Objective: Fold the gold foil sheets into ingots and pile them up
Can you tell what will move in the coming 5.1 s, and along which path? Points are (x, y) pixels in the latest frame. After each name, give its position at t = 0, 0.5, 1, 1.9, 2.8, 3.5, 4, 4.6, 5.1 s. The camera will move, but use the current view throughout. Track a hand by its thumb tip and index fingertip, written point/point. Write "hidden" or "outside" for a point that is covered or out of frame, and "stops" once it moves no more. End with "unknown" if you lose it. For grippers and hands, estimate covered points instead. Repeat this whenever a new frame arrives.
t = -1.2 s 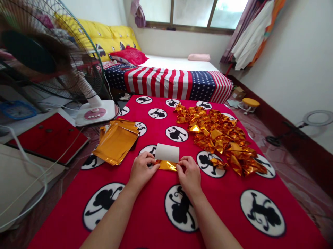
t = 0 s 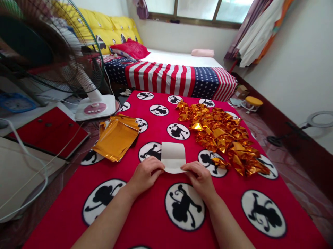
left hand: (163, 169)/(165, 171) (164, 161)/(163, 163) (163, 163)/(161, 164) (162, 163)/(159, 164) (163, 163)/(163, 164) (166, 165)/(164, 163) (167, 165)/(164, 163) (165, 165)/(163, 163) (186, 179)/(188, 163)
right hand: (188, 170)/(184, 171) (184, 164)/(184, 164) (187, 163)/(188, 162) (186, 161)/(187, 163) (187, 161)/(184, 161) (178, 165)/(184, 161) (192, 165)/(185, 161) (164, 183)/(174, 161) (178, 179)/(179, 161)

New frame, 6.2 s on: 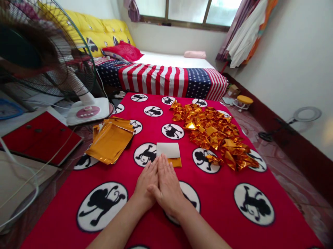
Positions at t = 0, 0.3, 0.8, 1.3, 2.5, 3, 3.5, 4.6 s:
left hand: (163, 176)/(166, 161) (165, 176)/(167, 161) (165, 177)/(166, 161) (177, 175)/(177, 162) (157, 149)/(160, 142) (158, 145)/(156, 139) (154, 148)/(154, 138) (161, 155)/(157, 143)
right hand: (149, 183)/(159, 158) (174, 181)/(185, 161) (165, 183)/(174, 161) (173, 180)/(177, 161) (171, 171)/(173, 157) (181, 152)/(186, 144) (161, 165)/(166, 154) (176, 153)/(178, 147)

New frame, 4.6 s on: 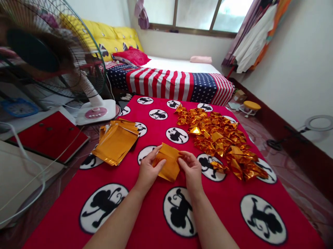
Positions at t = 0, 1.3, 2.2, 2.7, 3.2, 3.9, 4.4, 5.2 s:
left hand: (165, 160)/(161, 146) (165, 161)/(166, 161) (165, 162)/(164, 158) (164, 161)/(163, 157) (164, 162)/(164, 159) (165, 162)/(164, 160) (165, 162)/(165, 161) (163, 161)/(162, 156)
right hand: (180, 158)/(183, 152) (176, 163)/(175, 163) (176, 162)/(180, 159) (179, 161)/(182, 160) (180, 161)/(179, 162) (180, 162)/(183, 156) (180, 162)/(183, 161) (181, 161)/(184, 163)

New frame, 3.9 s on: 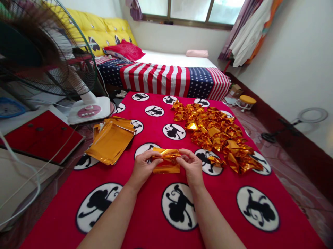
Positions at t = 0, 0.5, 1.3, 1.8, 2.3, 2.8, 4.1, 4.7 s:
gold foil sheet with white backing: (166, 160) (167, 161) (167, 160) (167, 160) (166, 160) (167, 159) (167, 169) (167, 173)
left hand: (162, 159)/(161, 157) (163, 159)/(162, 158) (160, 158)/(159, 153) (161, 158)/(158, 150) (158, 157)/(159, 153) (158, 155)/(158, 155) (166, 161)/(166, 161) (167, 163)/(167, 165)
right hand: (177, 158)/(180, 152) (177, 158)/(180, 157) (178, 158)/(182, 159) (178, 157)/(182, 158) (178, 158)/(180, 159) (178, 157)/(180, 160) (177, 161)/(177, 163) (171, 164)/(171, 166)

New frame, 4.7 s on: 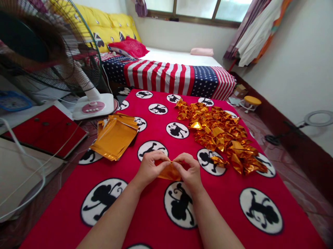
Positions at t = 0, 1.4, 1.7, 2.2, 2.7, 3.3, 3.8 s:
left hand: (171, 161)/(171, 163) (165, 155)/(165, 155) (166, 155)/(165, 156) (168, 158)/(167, 161) (169, 160)/(169, 163) stops

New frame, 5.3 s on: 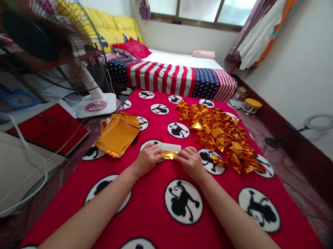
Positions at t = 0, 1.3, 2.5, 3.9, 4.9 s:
left hand: (165, 156)/(164, 158) (160, 152)/(158, 154) (181, 176)/(176, 155) (158, 157)/(160, 149) (160, 157)/(158, 159)
right hand: (177, 157)/(173, 159) (145, 171)/(157, 149) (173, 176)/(175, 156) (172, 156)/(173, 151) (170, 156)/(173, 155)

